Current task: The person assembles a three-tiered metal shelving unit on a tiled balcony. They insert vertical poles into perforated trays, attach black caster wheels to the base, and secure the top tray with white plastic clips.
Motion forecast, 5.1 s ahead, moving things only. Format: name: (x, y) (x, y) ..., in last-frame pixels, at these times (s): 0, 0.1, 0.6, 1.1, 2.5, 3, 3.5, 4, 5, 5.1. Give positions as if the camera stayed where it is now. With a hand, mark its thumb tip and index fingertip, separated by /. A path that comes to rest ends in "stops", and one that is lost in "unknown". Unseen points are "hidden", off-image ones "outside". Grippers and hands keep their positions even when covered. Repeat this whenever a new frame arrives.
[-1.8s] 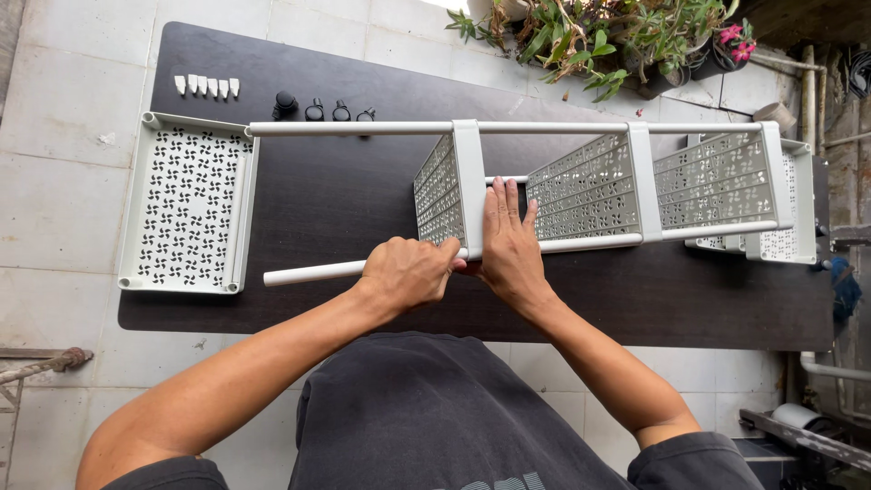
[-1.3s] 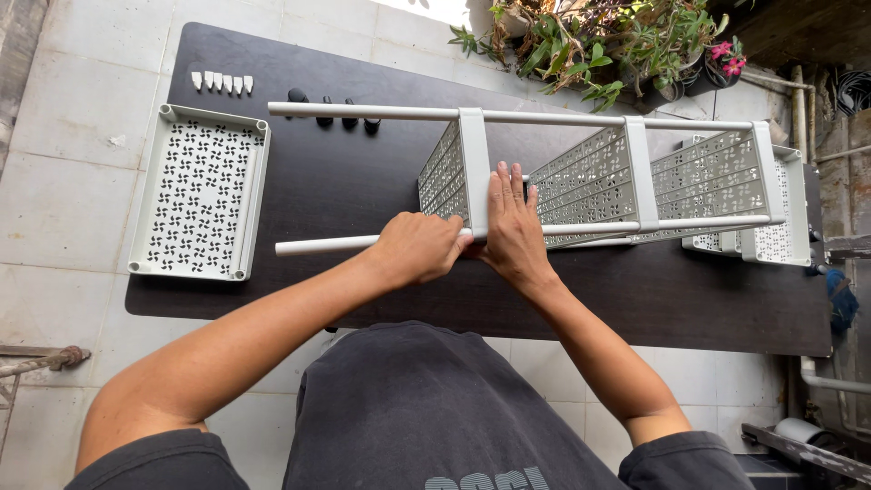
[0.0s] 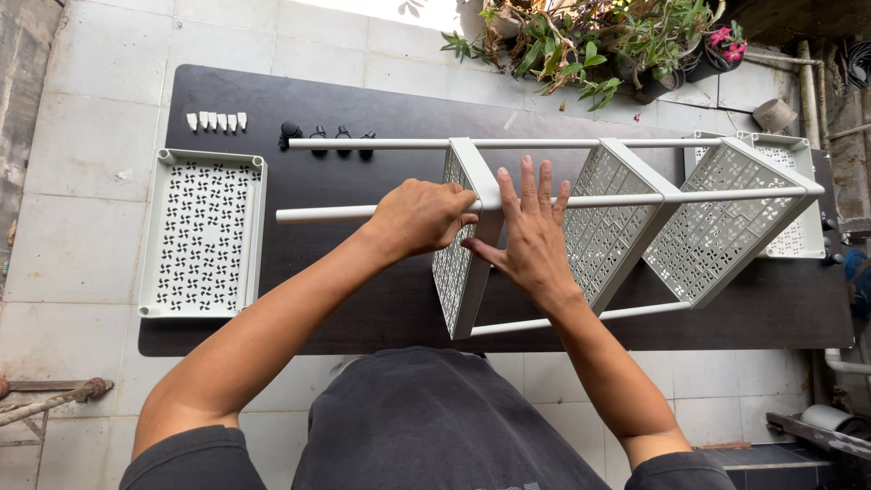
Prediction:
white shelving frame with three perforated trays: (612, 229) (613, 220) (592, 211) (583, 209) (606, 202) (614, 192) (602, 157) (594, 139) (589, 161) (589, 159)
white pole: (373, 212) (378, 193) (379, 178) (368, 197) (374, 197) (378, 217) (376, 200) (381, 200) (375, 230) (372, 235)
left hand: (474, 220)/(458, 209) (477, 206)/(463, 194) (457, 181)/(449, 174) (434, 191)/(428, 183) (498, 310)/(509, 270) (502, 260)/(507, 224) (475, 218)/(497, 164) (475, 180)/(484, 134) (494, 228)/(495, 188) (479, 241)/(478, 203)
right hand: (466, 247)/(505, 170) (463, 250)/(505, 171) (459, 260)/(479, 203) (455, 268)/(466, 220) (498, 321)/(520, 292) (507, 263)/(524, 232) (497, 269)/(520, 219) (494, 253)/(503, 206) (499, 238)/(514, 192) (493, 246)/(509, 199)

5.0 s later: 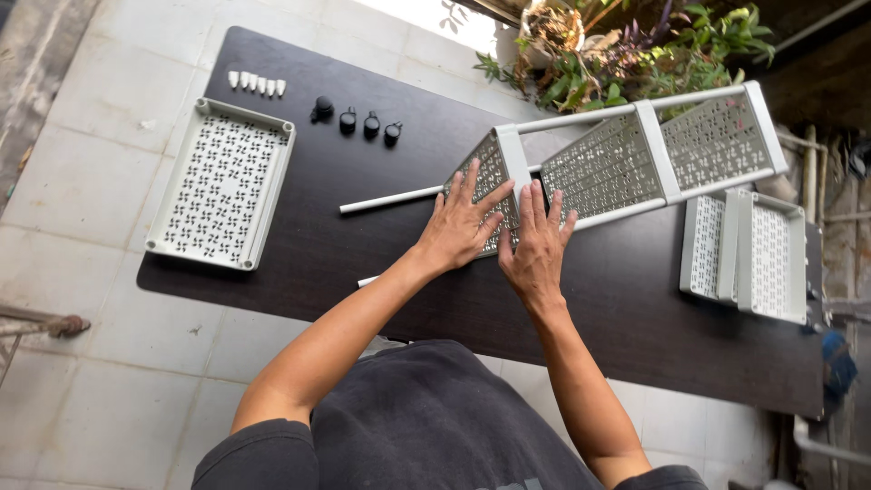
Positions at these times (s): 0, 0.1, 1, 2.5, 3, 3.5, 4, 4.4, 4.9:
white shelving frame with three perforated trays: (602, 170) (601, 167) (561, 146) (561, 146) (571, 149) (600, 157) (600, 156) (600, 147) (598, 141)
white pole: (395, 199) (392, 200) (374, 166) stops
white pole: hidden hidden hidden (264, 168) (388, 162) (413, 163) (409, 151) (387, 154) (404, 156)
left hand: (503, 219)/(510, 183) (488, 230)/(492, 195) (259, 252)/(251, 238) (237, 200)/(232, 182) (355, 189)/(364, 155) (397, 181)/(409, 150) (398, 162)/(413, 134) (451, 142)/(435, 137) (463, 131)/(453, 161)
right hand: (506, 231)/(527, 189) (499, 238)/(522, 194) (313, 239)/(307, 208) (279, 159)/(302, 118) (423, 170)/(446, 119) (466, 181)/(496, 114) (482, 179)/(492, 113) (484, 182)/(486, 111) (485, 182)/(482, 108)

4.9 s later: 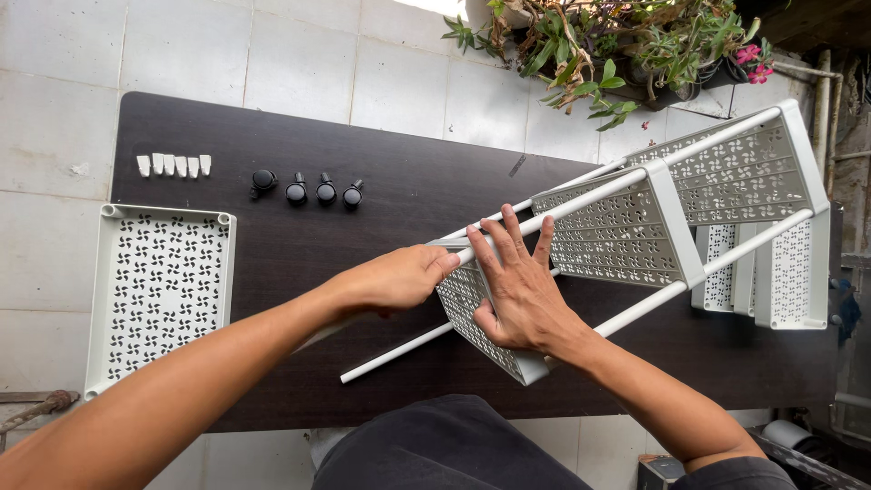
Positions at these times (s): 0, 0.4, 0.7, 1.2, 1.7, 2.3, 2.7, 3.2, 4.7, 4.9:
white pole: (388, 290) (367, 308) (365, 305) (400, 269) (384, 222) (372, 241) stops
white pole: hidden hidden hidden hidden hidden hidden hidden hidden (191, 369) (223, 390)
left hand: (455, 256)/(446, 285) (456, 280)/(440, 251) (469, 272)/(436, 269) (475, 255)/(453, 275) (487, 212)/(460, 209) (289, 334)/(293, 322) (205, 372)/(206, 361) (234, 344)/(231, 334) (202, 381)/(217, 359) (230, 406)/(246, 375)
right hand: (486, 309)/(475, 226) (485, 307)/(476, 222) (490, 307)/(477, 227) (486, 307)/(479, 228) (490, 254)/(499, 182) (398, 354)/(385, 309) (281, 365)/(266, 332) (234, 287)/(233, 256) (196, 367)/(198, 346) (230, 396)/(235, 376)

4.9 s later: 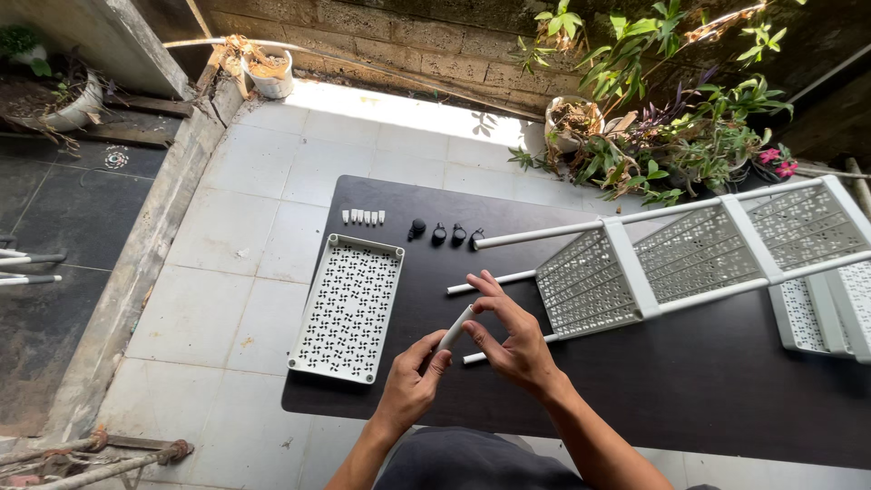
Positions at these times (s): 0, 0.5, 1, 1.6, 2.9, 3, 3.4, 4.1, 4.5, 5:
white pole: (450, 335) (610, 407) (687, 438) (636, 390) (575, 331) (574, 330) (569, 327) (564, 327) stops
left hand: (450, 353)/(455, 336) (587, 383)/(609, 407) (662, 399)/(681, 429) (656, 389)/(644, 369) (602, 329)/(590, 317) (604, 327)/(595, 317) (612, 322)/(593, 316) (624, 313)/(603, 331) (627, 323)/(604, 318) (638, 319)/(608, 321)
right hand: (464, 330)/(470, 312) (647, 386)/(646, 363) (731, 402)/(721, 383) (681, 367)/(686, 362) (621, 336)/(629, 259) (621, 335)/(628, 259) (621, 334)/(630, 258) (620, 335)/(628, 261) (620, 333)/(630, 260) (618, 324)/(628, 261)

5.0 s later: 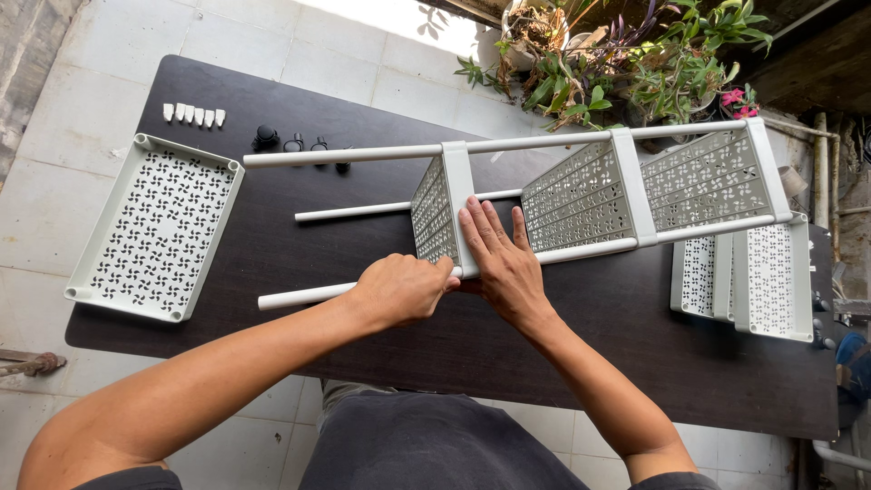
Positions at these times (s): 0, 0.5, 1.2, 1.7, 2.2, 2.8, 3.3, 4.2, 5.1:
white shelving frame with three perforated trays: (582, 199) (584, 199) (583, 201) (542, 212) stops
white perforated tray: (158, 229) (158, 229) (158, 229) (158, 229) (158, 229) (183, 236) (168, 247) (90, 239) (68, 237)
left hand: (458, 281)/(432, 278) (459, 272)/(439, 282) (384, 280)/(375, 271) (244, 321)/(222, 294) (123, 330)/(103, 308) (127, 327)/(110, 289) (90, 319)/(87, 301) outside outside
right hand: (450, 281)/(464, 210) (446, 287)/(465, 209) (436, 282)/(464, 199) (341, 353)/(324, 300) (172, 356)/(160, 322) (193, 345)/(190, 312) (189, 347)/(183, 333) (71, 420)/(39, 400) (147, 304)/(77, 307)

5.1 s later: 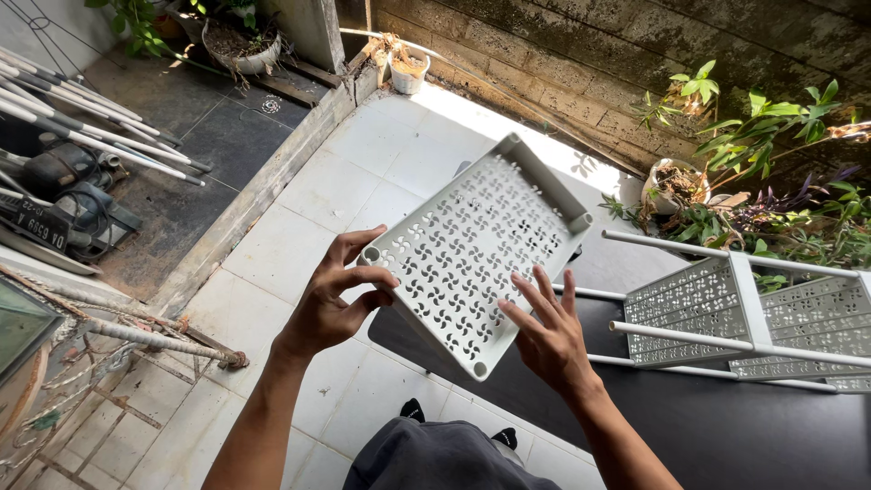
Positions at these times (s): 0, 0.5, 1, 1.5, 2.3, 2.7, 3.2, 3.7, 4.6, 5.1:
white shelving frame with three perforated trays: (800, 327) (800, 327) (800, 327) (800, 327) (800, 327) (800, 327) (800, 327) (822, 346) (802, 349) (808, 350)
white perforated tray: (476, 256) (487, 256) (502, 262) (470, 254) (483, 292) (507, 297) (549, 300) (559, 302) stops
white pole: (680, 336) (680, 336) (680, 336) (680, 336) (680, 336) (680, 336) (680, 336) (684, 364) (677, 364) (676, 366)
left hand: (394, 301)/(396, 285) (414, 243)/(400, 192) (438, 238)/(434, 191) (504, 340)/(468, 241) (512, 354)/(504, 323) (532, 359)/(526, 332) (575, 365)/(581, 340) (593, 370)/(604, 332) (573, 301)/(547, 269) (583, 311)/(558, 270)
right hand: (516, 315)/(498, 301) (530, 306)/(533, 283) (556, 304)/(557, 275) (498, 327)/(518, 297) (483, 357)/(497, 335) (520, 382)/(536, 356) (641, 377)/(647, 366) (624, 375)/(629, 352) (627, 367)/(636, 363) (621, 368)/(632, 366)

